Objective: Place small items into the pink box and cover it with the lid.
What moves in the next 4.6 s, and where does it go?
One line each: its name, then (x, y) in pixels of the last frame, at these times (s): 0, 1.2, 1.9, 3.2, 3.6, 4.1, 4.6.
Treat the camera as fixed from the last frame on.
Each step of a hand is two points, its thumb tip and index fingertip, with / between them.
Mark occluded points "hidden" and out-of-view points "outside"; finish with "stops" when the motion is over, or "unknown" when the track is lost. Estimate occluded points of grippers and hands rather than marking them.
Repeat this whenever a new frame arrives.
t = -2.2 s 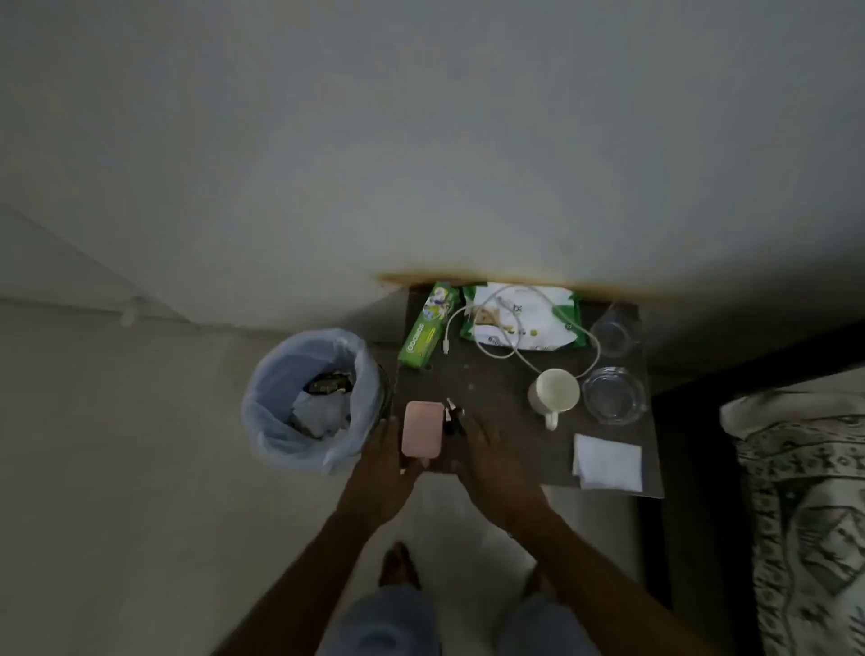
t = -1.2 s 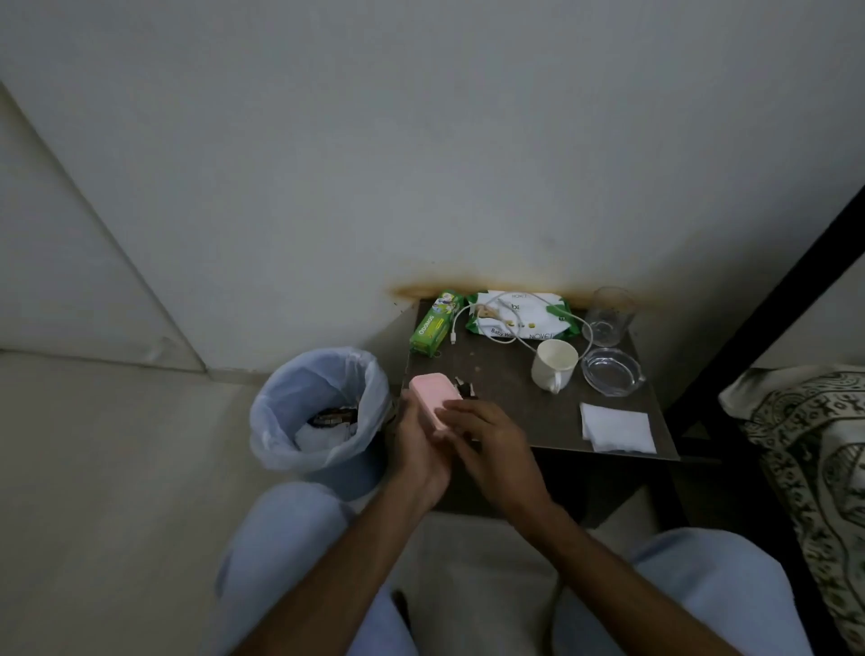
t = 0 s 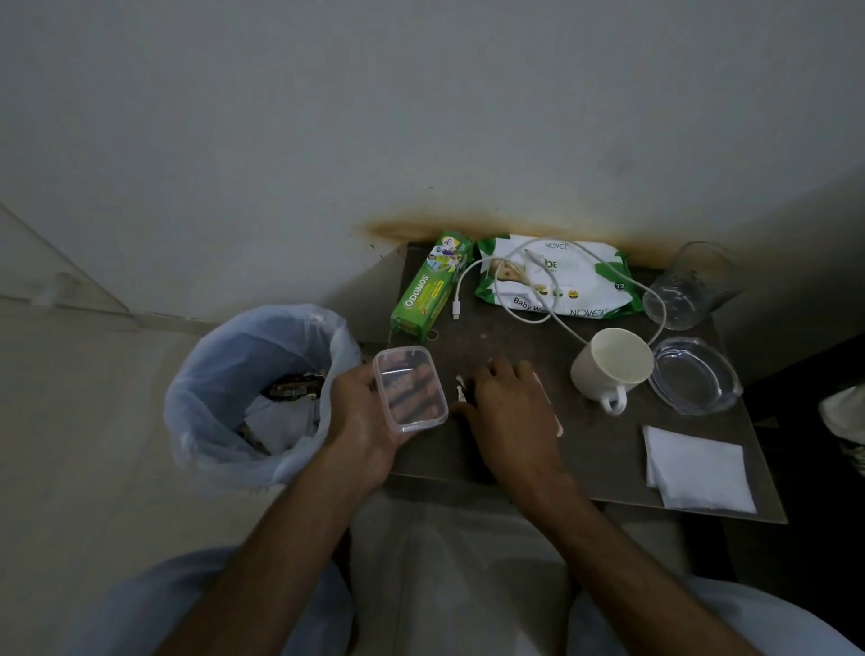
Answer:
pink box lid: (551, 413) (551, 413) (551, 413) (432, 387) (432, 381) (431, 405) (422, 391)
small clear plastic box: (411, 388) (414, 395) (417, 395) (424, 399) (430, 388) (430, 411) (423, 397)
small black-headed key: (462, 396) (410, 405) (421, 403) hidden hidden hidden hidden
small black-headed key: (464, 383) (461, 350) (403, 401) hidden hidden hidden hidden
left hand: (384, 364)/(417, 356) (389, 375)/(418, 363) (396, 378)/(424, 365) (409, 367)/(444, 362) (396, 338)/(413, 338) (411, 351)/(419, 377) (405, 369)/(401, 358)
right hand: (454, 400)/(471, 379) (456, 359)/(452, 349) (478, 417)/(484, 378) (442, 395)/(428, 375) (441, 380)/(437, 396) (438, 401)/(438, 404) (442, 382)/(441, 365)

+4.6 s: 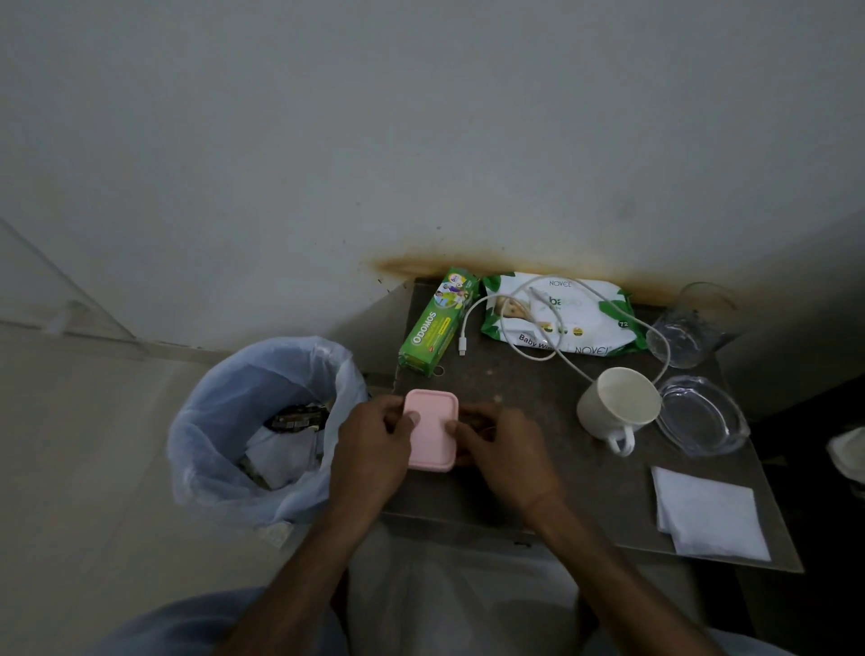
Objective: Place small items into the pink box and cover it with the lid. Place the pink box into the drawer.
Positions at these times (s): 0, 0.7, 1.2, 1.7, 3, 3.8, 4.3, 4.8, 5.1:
pink box lid: (430, 430) (431, 431) (431, 431) (431, 431) (431, 431) (452, 458) (459, 602) (427, 616) (426, 609)
small clear plastic box: (430, 436) (430, 437) (430, 437) (430, 437) (430, 437) (455, 475) (459, 615) (426, 630) hidden
dark nightstand drawer: hidden hidden (539, 549) (539, 549) (548, 612) stops
left hand: (413, 407)/(408, 395) (420, 377)/(416, 359) (390, 382)/(397, 404) (332, 463)/(358, 469) (375, 528)/(378, 520) (369, 501)/(365, 509) (369, 499)/(360, 500) (369, 502)/(361, 509) (430, 469)/(414, 441)
right hand: (450, 421)/(448, 403) (523, 355)/(530, 327) (557, 573)/(550, 560) (716, 588)/(758, 553) outside (424, 463)/(468, 441) (477, 623)/(498, 600) (433, 642)/(461, 605) (506, 441)/(516, 445)

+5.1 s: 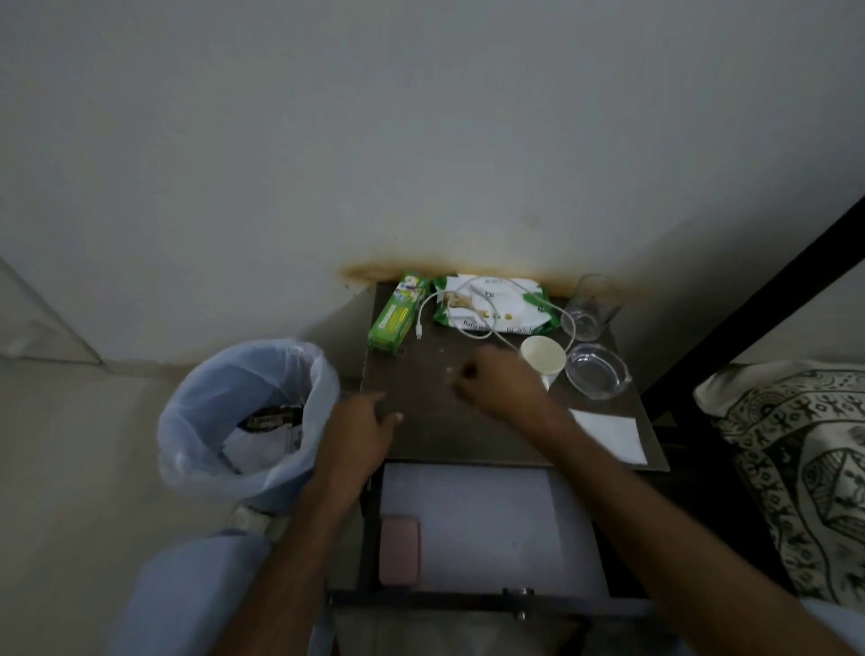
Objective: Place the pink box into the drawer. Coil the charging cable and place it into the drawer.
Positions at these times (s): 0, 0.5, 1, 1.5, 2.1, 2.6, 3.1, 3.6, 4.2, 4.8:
white charging cable: (487, 308) (487, 294) (508, 159) (505, 450) (536, 465) (498, 481) (540, 462) (531, 468) (482, 412) (519, 453)
left hand: (399, 411)/(385, 396) (434, 386)/(427, 362) (419, 389)/(420, 367) (415, 408)/(484, 438) (553, 458)/(578, 497) (519, 437)/(516, 359) (554, 427)/(607, 428) (534, 474)/(553, 449) (506, 388)/(495, 345) (540, 428)/(570, 424)
right hand: (454, 383)/(462, 388) (486, 322)/(487, 298) (582, 132)/(564, 130) (581, 439)/(569, 425) (564, 490)/(555, 434) (538, 515)/(531, 509) (569, 460)/(546, 486) (586, 478)/(579, 472) (537, 498)/(527, 494) (550, 475)/(535, 497)

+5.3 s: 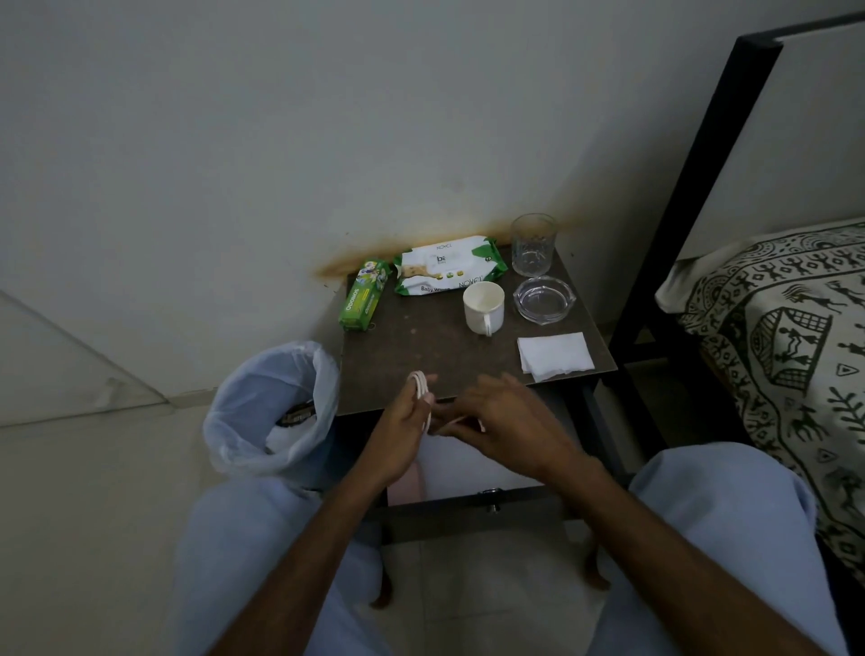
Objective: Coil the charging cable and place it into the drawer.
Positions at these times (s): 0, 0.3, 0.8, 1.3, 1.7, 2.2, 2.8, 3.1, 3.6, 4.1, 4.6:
white charging cable: (423, 399) (456, 439) (436, 462) (434, 449) (442, 432) (444, 435) (448, 442) (440, 440) (455, 442) (457, 474) (465, 482)
left hand: (431, 392)/(442, 381) (448, 406)/(481, 443) (429, 431)/(438, 454) (426, 419)/(439, 438) (427, 419)/(438, 424) (425, 431)/(428, 422) (433, 436)/(423, 419) (433, 444)/(433, 433) (404, 437)/(403, 426) (437, 465)/(442, 448) (441, 479)/(442, 485)
right hand: (445, 428)/(444, 419) (461, 404)/(456, 401) (433, 442)/(438, 434) (448, 434)/(435, 412) (462, 404)/(461, 404) (447, 416)/(451, 399) (459, 426)/(454, 410) (450, 423)/(443, 412) (470, 438)/(466, 422) (475, 471)/(467, 464) (484, 486)/(474, 467)

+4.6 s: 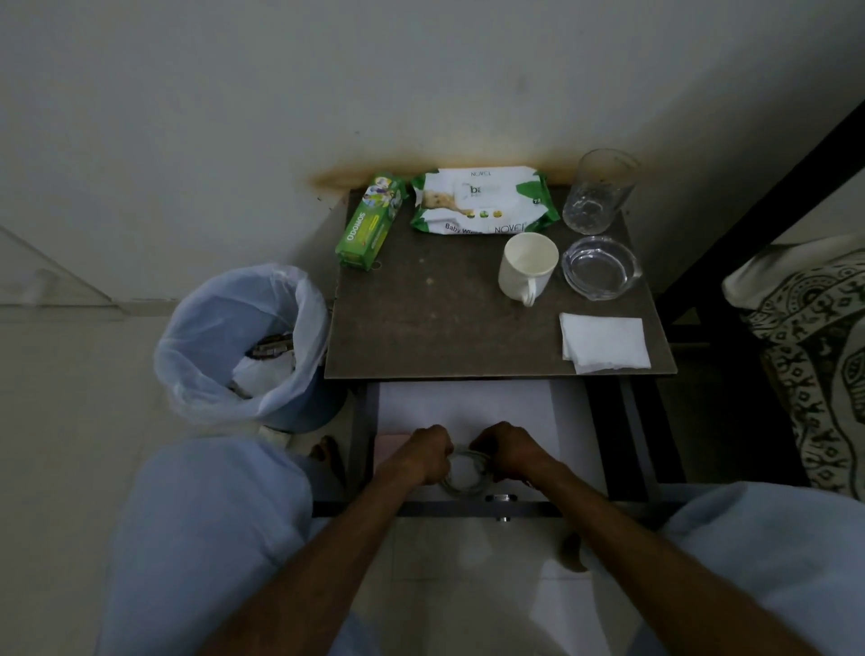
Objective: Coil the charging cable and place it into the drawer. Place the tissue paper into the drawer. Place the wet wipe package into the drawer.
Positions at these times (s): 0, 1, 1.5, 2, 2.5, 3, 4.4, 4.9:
folded white tissue paper: (604, 342) (604, 342) (578, 342) (572, 385) (562, 453) (550, 463) (546, 479) (546, 479)
white and green wet wipe package: (482, 200) (482, 200) (482, 200) (482, 200) (482, 200) (482, 200) (492, 193) (415, 227)
left hand: (438, 462)/(440, 471) (454, 301)/(453, 294) (550, 358)/(553, 361) (579, 396)/(578, 396) (554, 466)/(520, 433) (540, 485)/(513, 448) (452, 191)/(452, 195) (336, 240)/(356, 221)
right hand: (487, 475)/(475, 448) (545, 333)/(532, 309) (587, 334)/(582, 319) (608, 381)/(612, 364) (596, 442)/(596, 438) (576, 459)/(576, 439) (524, 334)/(511, 328) (578, 275)/(510, 317)

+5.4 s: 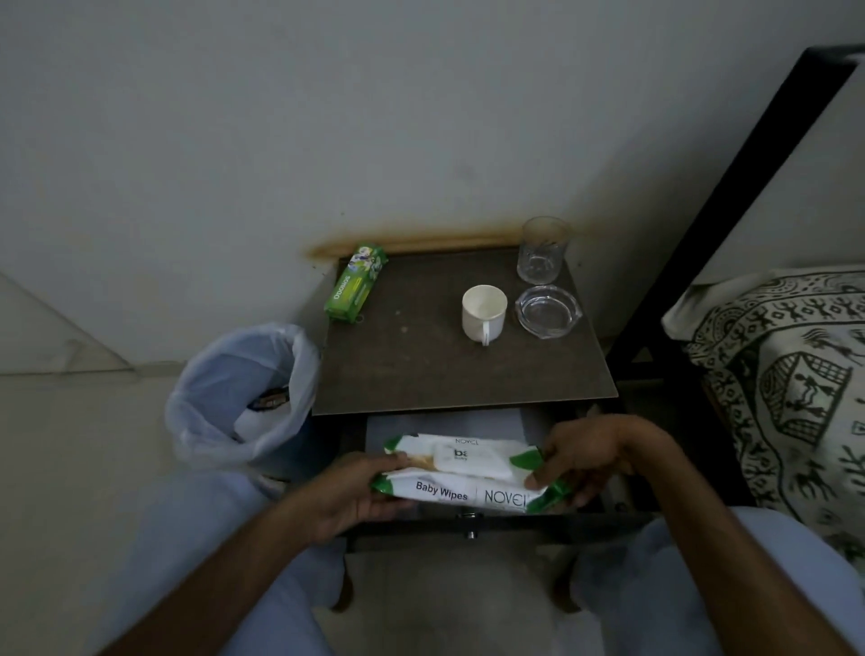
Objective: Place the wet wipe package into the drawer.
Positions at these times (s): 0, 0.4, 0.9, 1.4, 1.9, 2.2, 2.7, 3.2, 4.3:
dark nightstand drawer: (470, 484) (470, 484) (470, 484) (470, 484) (470, 484) (470, 484) (470, 484) (461, 476) (461, 433)
white and green wet wipe package: (468, 473) (465, 433) (461, 431) (461, 429) (461, 429) (461, 429) (461, 429) (461, 429) hidden
left hand: (409, 463)/(421, 474) (421, 419)/(424, 419) (412, 421)/(414, 420) (429, 504)/(429, 489) (426, 498)/(430, 492) (419, 504)/(425, 511) (415, 494)/(432, 500) (422, 504)/(409, 393) (398, 459)/(392, 379)
right hand: (533, 490)/(538, 490) (519, 436)/(524, 431) (502, 441)/(505, 440) (465, 507)/(471, 488) (465, 501)/(458, 477) (468, 503)/(460, 493) (476, 485)/(461, 486) (513, 516)/(493, 395) (516, 455)/(499, 377)

